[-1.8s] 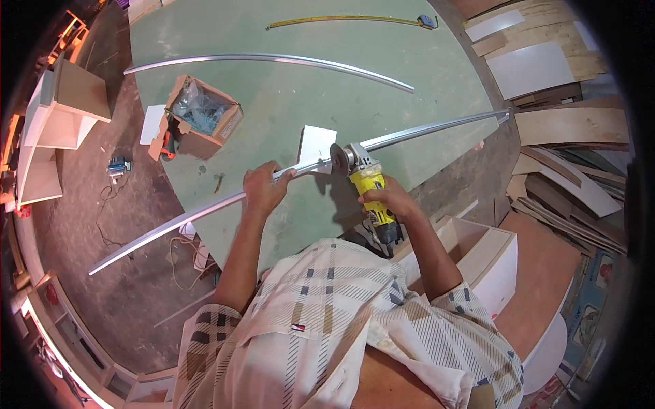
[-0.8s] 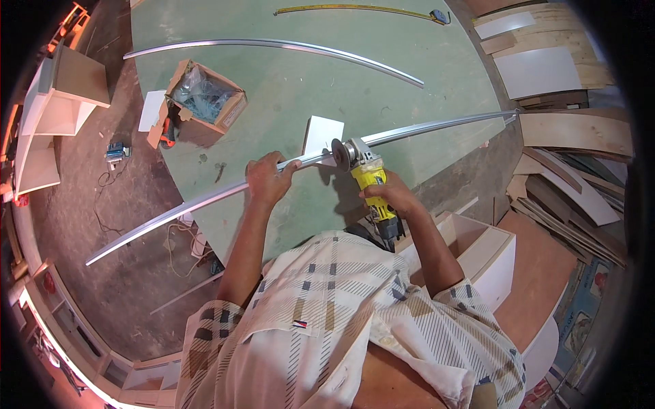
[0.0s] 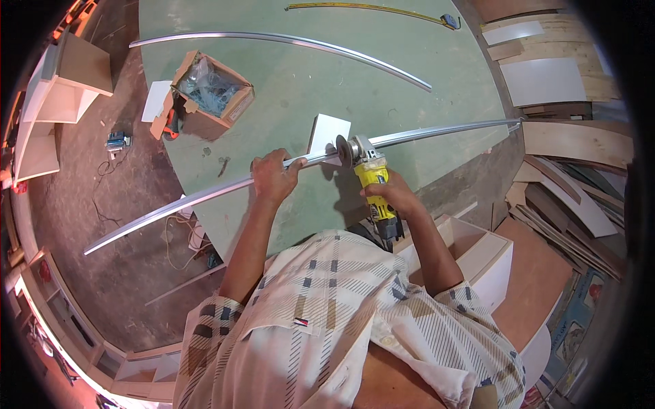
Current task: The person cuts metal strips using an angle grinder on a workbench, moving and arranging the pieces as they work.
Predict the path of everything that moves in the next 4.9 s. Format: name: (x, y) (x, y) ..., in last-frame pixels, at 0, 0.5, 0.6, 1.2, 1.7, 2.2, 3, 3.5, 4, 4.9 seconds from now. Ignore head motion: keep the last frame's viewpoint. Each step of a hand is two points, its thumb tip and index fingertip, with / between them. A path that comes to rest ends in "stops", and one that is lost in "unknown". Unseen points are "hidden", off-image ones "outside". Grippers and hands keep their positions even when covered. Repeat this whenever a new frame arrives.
yellow angle grinder: (375, 185) (374, 182) (374, 181) (373, 178) (374, 181) (375, 175) (473, 190) (482, 214) (487, 190) (490, 222)
silver metal strip: (302, 161) (298, 162) (298, 162) (297, 163) (295, 165) (251, 183) (247, 98) (333, 52) (327, 56) (327, 56)
left hand: (305, 160)/(288, 162) (306, 159)/(288, 162) (306, 159)/(288, 162) (305, 161)/(290, 162) (307, 159)/(290, 162) (305, 156)/(288, 160) (385, 109)/(366, 101) (408, 104)/(406, 86) (440, 150)/(436, 135) (459, 200)/(449, 185)
right hand: (367, 190)/(368, 175) (366, 190)/(367, 176) (366, 189)/(367, 176) (365, 188)/(367, 174) (366, 190)/(368, 176) (368, 183)/(368, 174) (473, 193)/(465, 186) (482, 215)/(476, 208) (492, 192)/(483, 179) (497, 223)/(492, 209)

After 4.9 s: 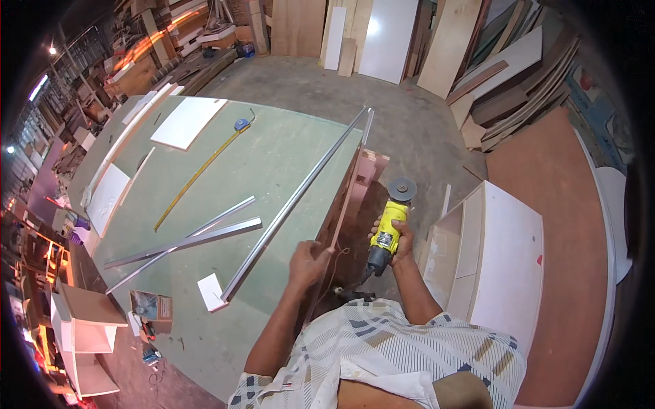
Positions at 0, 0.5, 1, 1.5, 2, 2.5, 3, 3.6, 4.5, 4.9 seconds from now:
yellow angle grinder: (390, 225) (404, 160) (381, 132) (375, 130) (379, 128) (381, 130) (398, 121) (409, 143) (404, 138) (400, 167)
silver metal strip: (295, 199) (308, 185) (339, 152) (344, 148) (309, 125) (270, 197) (198, 256) (165, 339) (247, 252) (255, 265)
left hand: (331, 248)/(319, 246) (323, 173)/(314, 169) (360, 129)/(352, 121) (359, 129)/(352, 135) (325, 108)/(316, 121) (275, 132)/(271, 155) (135, 221)/(153, 240) unknown
right hand: (395, 219)/(382, 213) (408, 154)/(398, 153) (386, 126)/(377, 127) (379, 123)/(373, 126) (383, 122)/(375, 123) (383, 121)/(377, 123) (398, 113)/(389, 115) (414, 132)/(400, 131) (407, 127)/(397, 126) (404, 153)/(395, 150)

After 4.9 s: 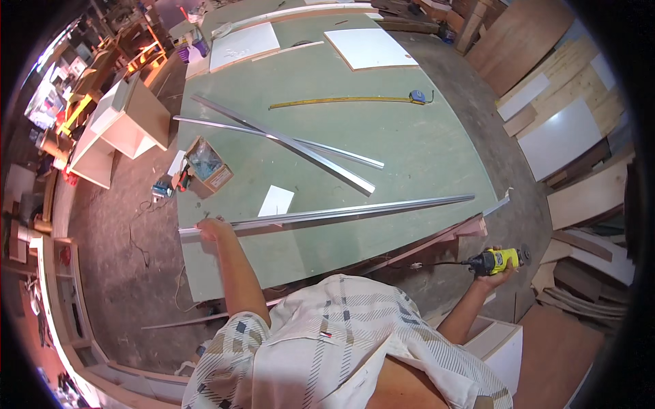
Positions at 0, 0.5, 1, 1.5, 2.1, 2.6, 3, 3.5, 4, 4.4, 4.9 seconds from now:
yellow angle grinder: (498, 261) (499, 256) (496, 221) (494, 230) (495, 232) (497, 220) (499, 217) (498, 220) (497, 224) stops
silver metal strip: (283, 140) (283, 140) (283, 140) (268, 138) (240, 125) (262, 162) (282, 188) (306, 208) stops
silver metal strip: (327, 214) (321, 198) (306, 194) stops
left hand: (198, 220)/(205, 218) (203, 206)/(212, 209) (274, 158)/(277, 148) (291, 150)/(295, 145) (296, 119)/(295, 117) (369, 158)/(363, 158) (381, 169)/(375, 170) (394, 184)/(387, 184) stops
right hand: (511, 256)/(507, 246) (510, 252)/(505, 239) (507, 216)/(498, 203) (504, 224)/(496, 213) (506, 226)/(497, 214) (506, 214)/(497, 203) (507, 210)/(498, 197) unknown

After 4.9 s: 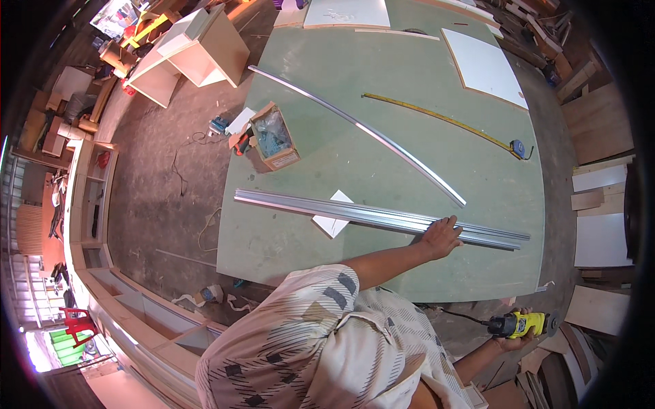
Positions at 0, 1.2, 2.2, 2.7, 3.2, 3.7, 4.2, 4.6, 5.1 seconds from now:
yellow angle grinder: (523, 324) (519, 313) (524, 283) (520, 286) (511, 300) (505, 307) (506, 300) stops
silver metal strip: (370, 220) (364, 213) (346, 211) (353, 212) (370, 214) (372, 214) (356, 215) (327, 213) (313, 212)
silver metal strip: (379, 213) (370, 208) (358, 205) (365, 207) (377, 208) (380, 208) (365, 209) (337, 207) (323, 206)
left hand: (457, 239)/(456, 229) (416, 220)/(416, 197) (248, 194)/(242, 189) (245, 195)/(240, 189) (292, 205)/(288, 182) (296, 207)/(304, 191) (252, 209)/(256, 194) (214, 217)/(216, 203) (199, 222)/(205, 208)
right hand: (532, 325)/(532, 306) (531, 315)/(528, 294) (536, 281)/(528, 258) (533, 285)/(523, 260) (524, 301)/(518, 276) (516, 309)/(512, 287) (517, 304)/(512, 280) (516, 298)/(510, 275) (517, 297)/(509, 273)

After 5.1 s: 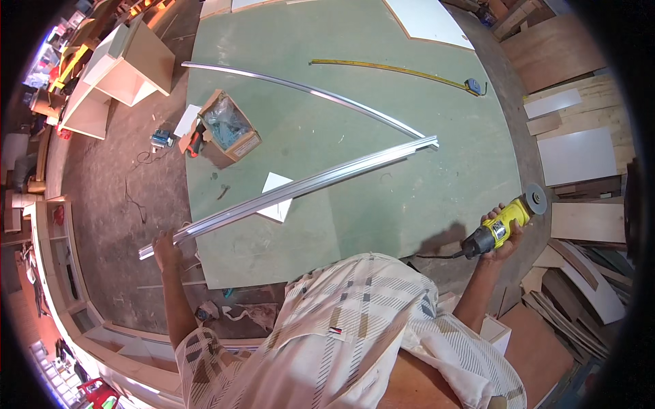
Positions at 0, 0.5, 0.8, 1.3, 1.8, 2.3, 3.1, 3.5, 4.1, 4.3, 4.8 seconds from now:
yellow angle grinder: (504, 223) (506, 223) (502, 216) (496, 214) (469, 202) (426, 188) (412, 188) (411, 187) (411, 186) (410, 184) (426, 193)
silver metal strip: (285, 195) (264, 206) (265, 207) (262, 209) (265, 202) stops
silver metal strip: (292, 186) (271, 195) (269, 197) (270, 197) (276, 188) stops
left hand: (172, 243)/(172, 226) (161, 264)/(158, 249) (162, 266)/(158, 251) (162, 266)/(158, 249) (265, 183)/(252, 176) (293, 194)/(273, 185) (294, 196)/(277, 188) stops
right hand: (516, 221)/(501, 201) (517, 221)/(503, 201) (514, 213)/(497, 192) (509, 208)/(492, 189) (471, 201)/(461, 188) (421, 191)/(419, 183) (407, 191)/(406, 181) (406, 190)/(405, 180) (405, 190)/(405, 181) (405, 188)/(405, 179) (420, 198)/(419, 187)

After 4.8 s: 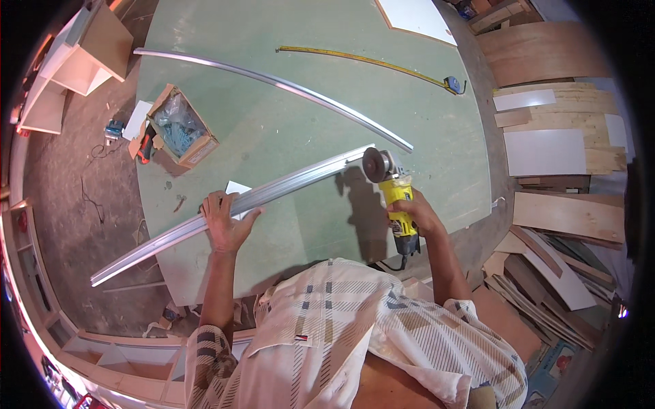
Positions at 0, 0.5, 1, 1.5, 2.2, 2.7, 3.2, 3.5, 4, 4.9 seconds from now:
yellow angle grinder: (397, 200) (428, 222) (431, 237) (433, 236) (344, 219) (317, 216) (312, 216) (311, 216) (310, 215) (308, 211)
silver metal strip: (225, 212) (231, 210) (272, 75) (298, 37) stops
silver metal strip: (237, 199) (282, 190) (282, 190) (241, 206) (164, 255) (175, 252) (176, 252) (176, 252) (176, 252) (170, 260)
left hand: (257, 207)/(239, 193) (256, 205)/(263, 190) (381, 99)/(379, 84) (314, 178)/(306, 165) (233, 202)/(219, 201) (243, 200)/(227, 200) stops
right hand: (391, 206)/(389, 193) (425, 226)/(421, 213) (429, 241)/(425, 229) (431, 241)/(424, 230) (341, 229)/(337, 212) (312, 224)/(311, 208) (305, 226)/(305, 209) (306, 225)/(306, 210) (304, 224)/(305, 207) (299, 221)/(302, 203)

